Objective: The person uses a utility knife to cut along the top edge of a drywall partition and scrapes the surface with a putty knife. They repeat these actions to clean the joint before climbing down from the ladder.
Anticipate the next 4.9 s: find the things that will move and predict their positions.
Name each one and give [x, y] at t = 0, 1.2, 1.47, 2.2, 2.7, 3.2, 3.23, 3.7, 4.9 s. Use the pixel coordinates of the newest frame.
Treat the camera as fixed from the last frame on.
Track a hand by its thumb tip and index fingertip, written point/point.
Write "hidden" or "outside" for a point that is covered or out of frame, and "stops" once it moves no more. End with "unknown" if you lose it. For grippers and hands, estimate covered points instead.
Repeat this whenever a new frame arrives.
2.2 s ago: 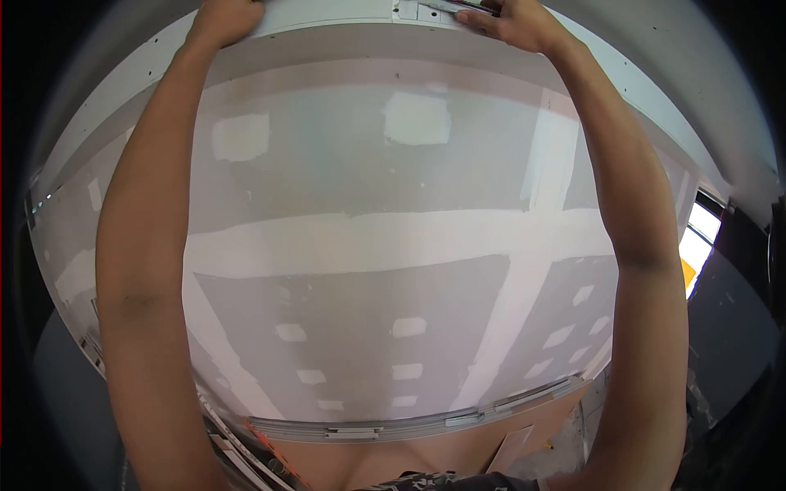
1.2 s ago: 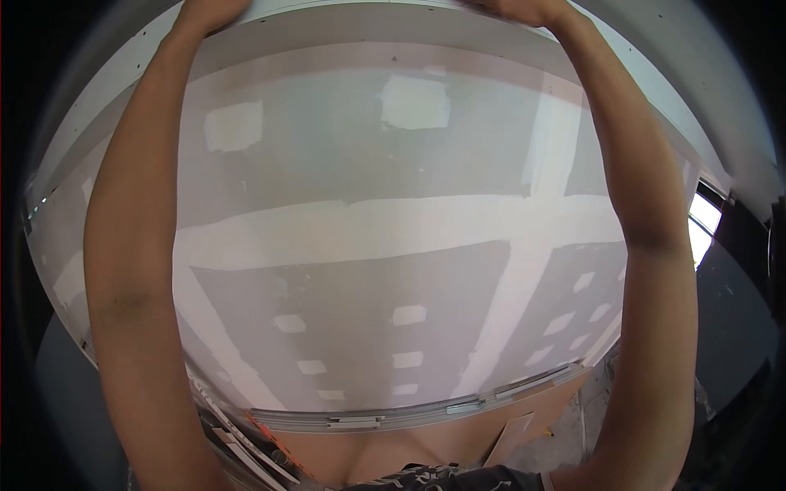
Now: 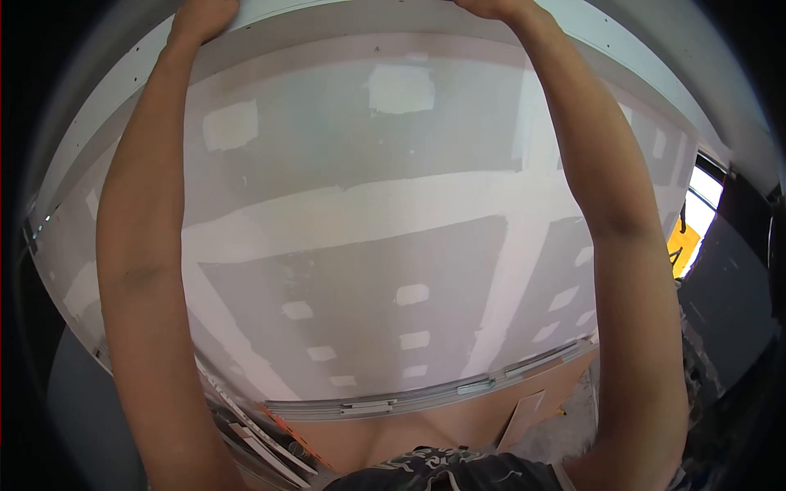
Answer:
silver utility knife: hidden outside outside outside outside outside outside outside [473, 15]
right hand: outside outside outside outside outside outside outside outside [464, 33]/[468, 14]

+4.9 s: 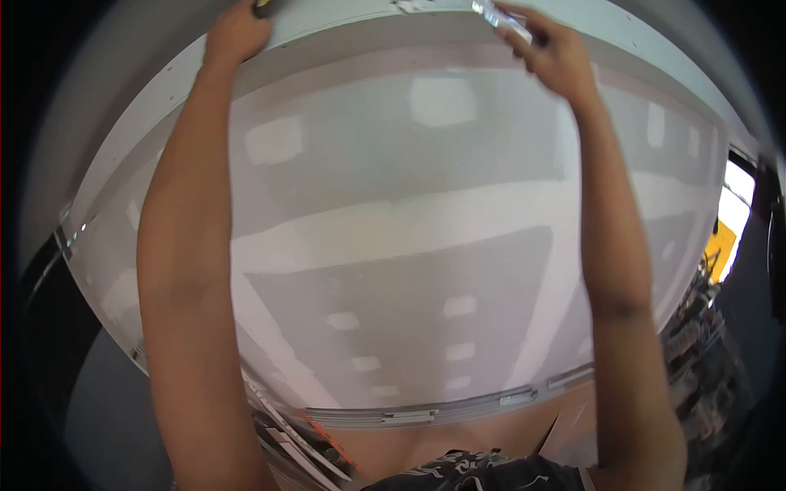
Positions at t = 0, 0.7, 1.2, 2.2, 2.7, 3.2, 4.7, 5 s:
silver utility knife: [504, 22] [535, 481] [525, 458] hidden hidden hidden hidden hidden
putty knife with black and yellow handle: [262, 6] [273, 257] [460, 426] hidden hidden hidden hidden hidden
torn scrap of drywall paper: [407, 6] hidden hidden hidden hidden hidden [305, 27] [328, 258]
left hand: [252, 21]/[248, 11] [259, 239]/[270, 229] [458, 412]/[475, 417] outside outside unknown
right hand: [497, 41]/[498, 21] [526, 488]/[535, 487] [510, 464]/[517, 455] outside outside unknown

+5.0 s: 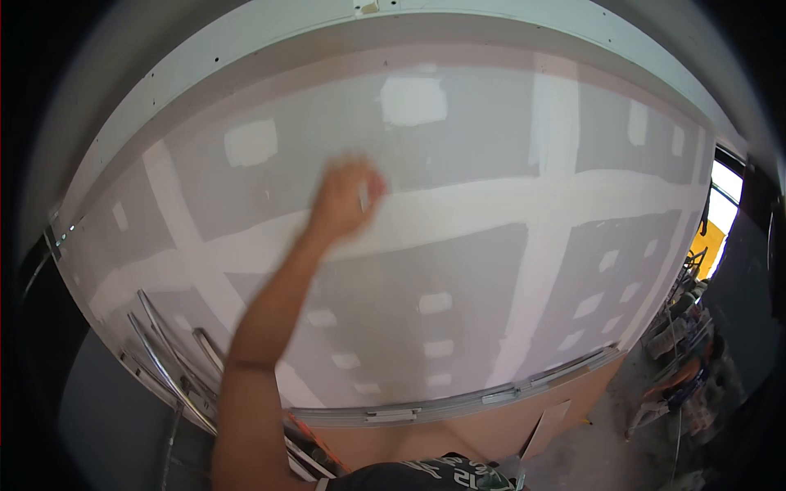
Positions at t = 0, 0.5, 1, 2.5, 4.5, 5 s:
silver utility knife: hidden hidden [458, 392] [413, 29] hidden [429, 35]
putty knife with black and yellow handle: hidden [488, 428] [422, 373] hidden hidden hidden
left hand: [378, 198]/[376, 196] [429, 458]/[431, 455] [439, 381]/[452, 388] outside unknown
right hand: [497, 476]/[508, 471] [490, 454]/[499, 448] [444, 403]/[449, 393] [403, 47]/[429, 57] unknown

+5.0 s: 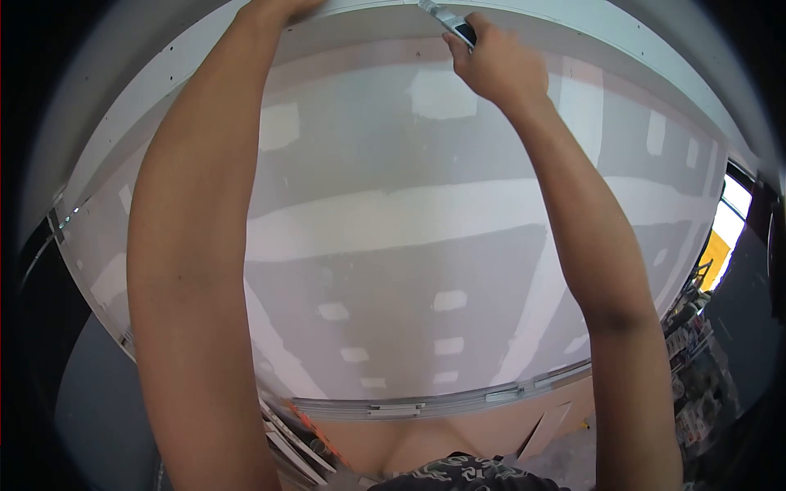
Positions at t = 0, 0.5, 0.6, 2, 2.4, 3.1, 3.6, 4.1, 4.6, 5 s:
silver utility knife: [454, 26] [459, 25] [452, 26] [441, 23] [460, 24] [442, 20] [443, 23] [464, 24] [440, 14] [443, 15]
right hand: [448, 39]/[471, 39] [444, 33]/[465, 33] [442, 37]/[462, 37] [438, 38]/[459, 45] [453, 34]/[472, 35] [439, 32]/[455, 28] [439, 37]/[456, 39] [460, 33]/[475, 32] [436, 29]/[454, 25] [440, 32]/[457, 31]

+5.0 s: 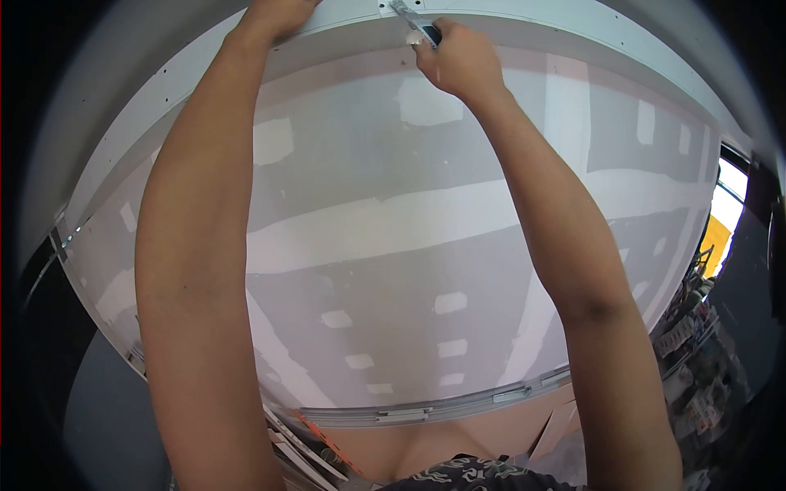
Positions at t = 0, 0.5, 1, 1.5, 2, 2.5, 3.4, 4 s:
silver utility knife: [420, 25] [479, 348] outside outside outside [416, 8] [415, 11] [481, 324]
putty knife with black and yellow handle: hidden hidden [250, 6] [248, 14] [246, 17] [245, 19] stops
left hand: outside outside [252, 16]/[235, 20] [249, 20]/[234, 21] unknown
right hand: [418, 42]/[436, 39] [472, 349]/[474, 336] outside outside outside [432, 2]/outside [435, 8]/[422, 4] [489, 330]/[493, 322]

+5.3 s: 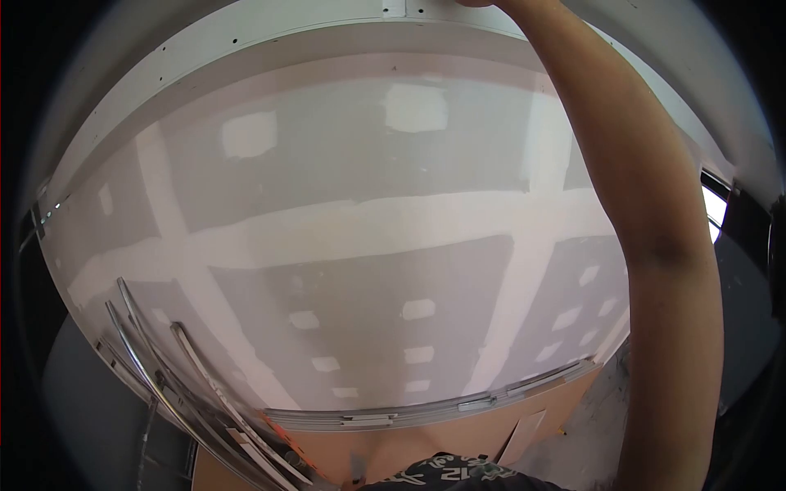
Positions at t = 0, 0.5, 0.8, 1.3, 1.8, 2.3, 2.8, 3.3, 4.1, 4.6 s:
putty knife with black and yellow handle: hidden hidden hidden [353, 459] [352, 457] [344, 473] [343, 462] [343, 476] [353, 469] [342, 466]

